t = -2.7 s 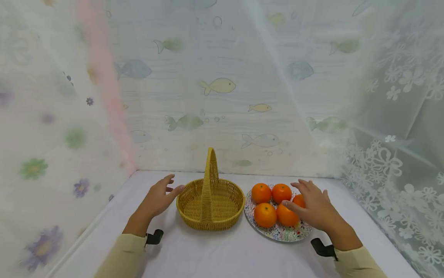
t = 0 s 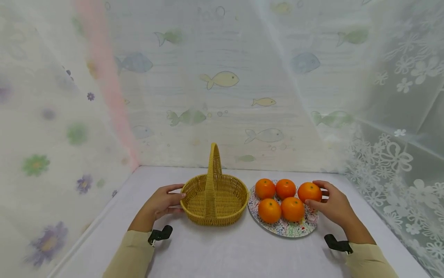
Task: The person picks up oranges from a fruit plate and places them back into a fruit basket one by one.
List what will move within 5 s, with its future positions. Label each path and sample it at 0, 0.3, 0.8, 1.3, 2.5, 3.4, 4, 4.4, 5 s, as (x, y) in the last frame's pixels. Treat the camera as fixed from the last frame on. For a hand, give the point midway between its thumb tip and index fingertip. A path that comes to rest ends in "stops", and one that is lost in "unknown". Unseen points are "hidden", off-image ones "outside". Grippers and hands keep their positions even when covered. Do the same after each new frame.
orange: (309, 193) (308, 192) (302, 185) (286, 181) (250, 179) (237, 188) (232, 197) (230, 200) (230, 202)
right hand: (305, 191) (304, 189) (299, 183) (283, 178) (247, 177) (234, 187) (231, 197) (229, 199) (228, 200)

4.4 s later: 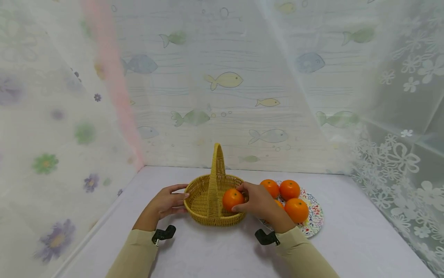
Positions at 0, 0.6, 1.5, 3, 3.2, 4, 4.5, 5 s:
right hand: (232, 200) (231, 201) (234, 198) (273, 177) (277, 177) (283, 185) stops

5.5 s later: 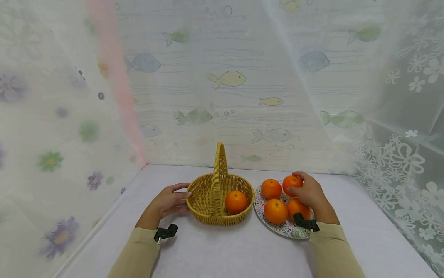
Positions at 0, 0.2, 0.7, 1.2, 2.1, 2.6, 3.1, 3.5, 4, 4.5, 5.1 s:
orange: (237, 202) (237, 202) (237, 202) (237, 202) (237, 202) (237, 202) (237, 202) (232, 202) (226, 202) (222, 201) (212, 199)
orange: (292, 185) (292, 183) (290, 178) (282, 176) (264, 180) (255, 186) (251, 191) (247, 192) (243, 193) (239, 196) (232, 201)
right hand: (288, 182) (288, 180) (285, 173) (277, 171) (259, 176) (249, 182) (244, 186) (241, 188) (238, 188) (234, 192) (229, 199)

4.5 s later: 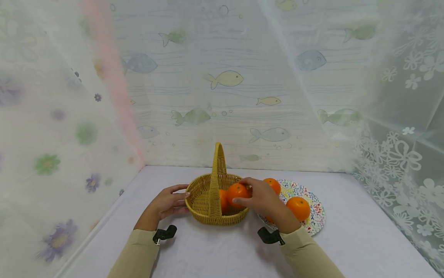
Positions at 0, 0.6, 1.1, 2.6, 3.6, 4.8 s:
orange: (221, 201) (211, 199) (205, 199) stops
orange: (238, 195) (231, 201) (226, 206) stops
right hand: (233, 191) (228, 199) (227, 204) (241, 189) (258, 178) (262, 183)

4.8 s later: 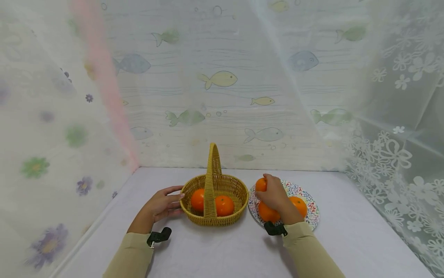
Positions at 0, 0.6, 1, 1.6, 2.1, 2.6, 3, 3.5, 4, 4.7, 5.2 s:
orange: (264, 188) (261, 189) (261, 189) (261, 187) (261, 183) (260, 177) (256, 180) (253, 180) (246, 182) (240, 186) (238, 189)
right hand: (258, 183) (256, 185) (255, 185) (256, 183) (259, 177) (258, 174) (252, 176) (247, 177) (241, 180) (236, 184) (234, 187)

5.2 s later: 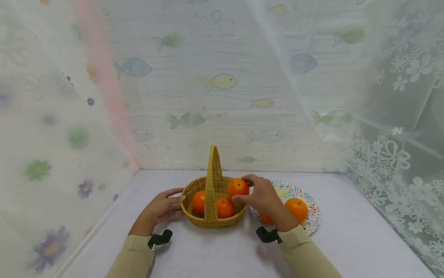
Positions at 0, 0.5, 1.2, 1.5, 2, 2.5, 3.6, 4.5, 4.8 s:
orange: (238, 190) (237, 190) (237, 193) (236, 195) (235, 196) (235, 198) stops
right hand: (235, 189) (235, 189) (235, 192) (233, 194) (233, 195) (233, 197) (233, 197) (239, 195) (244, 194)

